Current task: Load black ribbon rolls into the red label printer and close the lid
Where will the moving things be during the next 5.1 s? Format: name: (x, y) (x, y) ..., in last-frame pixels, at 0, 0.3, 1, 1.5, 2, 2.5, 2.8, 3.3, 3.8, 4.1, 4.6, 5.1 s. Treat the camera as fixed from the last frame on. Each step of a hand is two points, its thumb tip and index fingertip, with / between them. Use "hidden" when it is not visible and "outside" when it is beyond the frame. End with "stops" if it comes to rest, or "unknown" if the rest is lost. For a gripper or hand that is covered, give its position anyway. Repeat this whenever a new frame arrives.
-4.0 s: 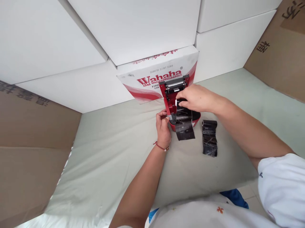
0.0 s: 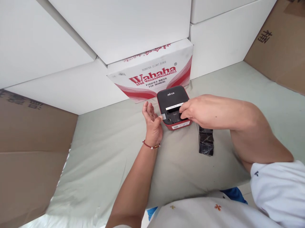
red label printer with black lid: (174, 109) (174, 110) (174, 104) (177, 105) stops
black ribbon roll: (206, 139) (206, 139) (206, 139) (206, 139) (206, 139) (206, 139) (206, 139) (206, 139) (206, 139) (205, 137) (174, 112) (180, 107)
black ribbon roll: hidden hidden (173, 112) (174, 112) (174, 111) (175, 111) (174, 112) (167, 112) (227, 135) (218, 146) stops
left hand: (164, 113)/(148, 102) (163, 113)/(151, 103) (163, 113)/(159, 107) (165, 114)/(161, 107) (165, 114)/(162, 107) (166, 113)/(163, 108) (166, 114)/(163, 108) (166, 113)/(163, 108) (165, 113)/(163, 108) (165, 113)/(163, 108) (163, 112)/(164, 109) (159, 113)/(160, 110)

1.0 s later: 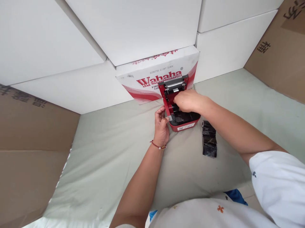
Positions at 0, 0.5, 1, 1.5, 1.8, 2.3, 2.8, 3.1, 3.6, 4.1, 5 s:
red label printer with black lid: (178, 106) (182, 107) stops
black ribbon roll: (209, 138) (209, 138) (209, 138) (209, 138) (209, 138) (209, 138) (209, 138) (210, 139) (184, 114) (185, 109) (180, 112)
black ribbon roll: (182, 113) (183, 114) (183, 113) (184, 113) (182, 114) (182, 114) (232, 137) (225, 147) stops
left hand: (168, 115)/(164, 109) (170, 116)/(166, 109) (170, 116)/(166, 109) (171, 115)/(167, 110) (170, 116)/(168, 110) (171, 115)/(168, 110) (170, 115)/(168, 110) (170, 115)/(168, 110) (168, 114)/(169, 111) (165, 115)/(165, 112) (185, 127)/(188, 121)
right hand: (182, 107)/(179, 106) (183, 107)/(181, 107) (183, 107)/(180, 104) (184, 107)/(181, 104) (185, 107)/(184, 105) (190, 100)/(189, 98) (222, 118)/(219, 116) (210, 129)/(205, 125) (183, 104)/(181, 98) (187, 104)/(184, 100) (181, 77)/(180, 77)

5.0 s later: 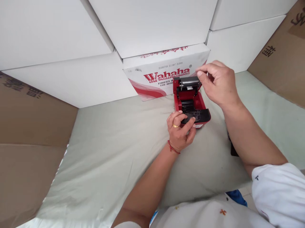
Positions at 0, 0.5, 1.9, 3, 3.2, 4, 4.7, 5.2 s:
red label printer with black lid: (191, 105) (191, 108) (186, 111) (183, 107) stops
black ribbon roll: (189, 110) (191, 117) (186, 117) (187, 114) (185, 111) (211, 124) (212, 135) (212, 135)
black ribbon roll: (233, 147) (233, 147) (233, 147) (233, 147) (233, 147) (233, 147) (235, 135) (234, 126)
left hand: (192, 125)/(195, 119) (192, 125)/(196, 120) (175, 115)/(169, 100) (171, 114)/(165, 109) (173, 132)/(168, 124) (158, 172)/(164, 167) (168, 120)/(170, 124) (170, 124)/(166, 114)
right hand: (192, 74)/(190, 75) (195, 104)/(189, 105) (195, 108)/(192, 94) (192, 112)/(191, 117) (187, 104)/(182, 105) (208, 118)/(208, 116) (229, 123)/(223, 119) (235, 113)/(223, 104)

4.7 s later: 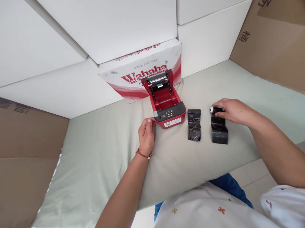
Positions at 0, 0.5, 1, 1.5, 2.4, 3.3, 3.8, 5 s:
black ribbon roll: (219, 123) (203, 110) (170, 110) (167, 108) (167, 111) (166, 110) (167, 108) (169, 103)
left hand: (150, 118)/(156, 122) (151, 121)/(149, 112) (170, 131)/(169, 117) (170, 130)/(174, 119) (167, 133)/(166, 120) (155, 110)/(148, 95) (155, 114)/(141, 94) (168, 127)/(152, 99)
right hand: (214, 113)/(210, 109) (207, 100)/(197, 93) (171, 99)/(163, 97) (167, 100)/(162, 99) (180, 99)/(176, 107) (181, 102)/(177, 109) (183, 113)/(186, 119) (174, 96)/(169, 92)

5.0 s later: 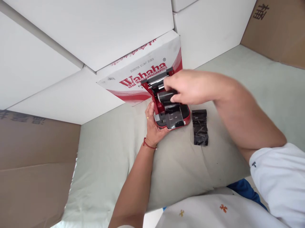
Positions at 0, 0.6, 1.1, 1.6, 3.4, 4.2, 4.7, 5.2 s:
black ribbon roll: (200, 127) (200, 127) (199, 107) (170, 108) (171, 119) (169, 109) (170, 110) (194, 86)
black ribbon roll: (171, 106) (214, 107) (211, 93) stops
left hand: (171, 132)/(153, 103) (171, 130)/(160, 105) (173, 127)/(155, 107) (171, 124)/(171, 117) (159, 116)/(144, 101) (158, 115)/(150, 102) (159, 115)/(154, 103) (158, 115)/(154, 103)
right hand: (175, 98)/(170, 93) (197, 104)/(196, 102) (197, 101)/(193, 101) (172, 99)/(167, 99) (185, 110)/(179, 119) (173, 97)/(169, 102) (174, 104)/(171, 102) (190, 87)/(188, 81)

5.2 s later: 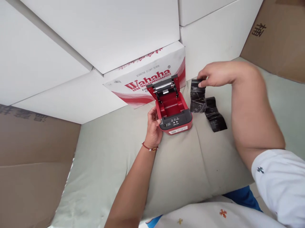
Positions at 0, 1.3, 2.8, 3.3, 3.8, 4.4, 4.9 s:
red label printer with black lid: (171, 106) (171, 108) (172, 113) (172, 112) (173, 112) (172, 107) (171, 106)
black ribbon roll: (198, 94) (198, 120) stops
black ribbon roll: (215, 114) hidden (173, 119) (173, 119) (171, 121) (173, 115) (202, 100)
left hand: (160, 119)/(157, 107) (157, 121)/(151, 111) (168, 129)/(165, 117) (158, 119)/(157, 111) (160, 119)/(144, 102) (161, 119)/(157, 106) (161, 119)/(157, 106)

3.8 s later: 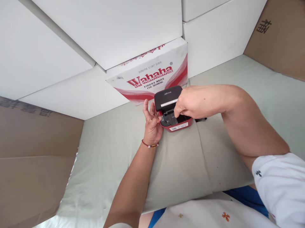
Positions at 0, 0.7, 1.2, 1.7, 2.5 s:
black ribbon roll: (201, 119) (201, 119) (201, 119) (188, 116) (172, 113)
black ribbon roll: (172, 118) (174, 113) (203, 97) (210, 101) (223, 108)
left hand: (161, 116)/(145, 99) (162, 116)/(158, 103) (162, 116)/(158, 103) (161, 115)/(159, 103) (167, 125)/(161, 113)
right hand: (186, 110)/(179, 121) (177, 106)/(173, 103) (190, 85)/(189, 81) unknown

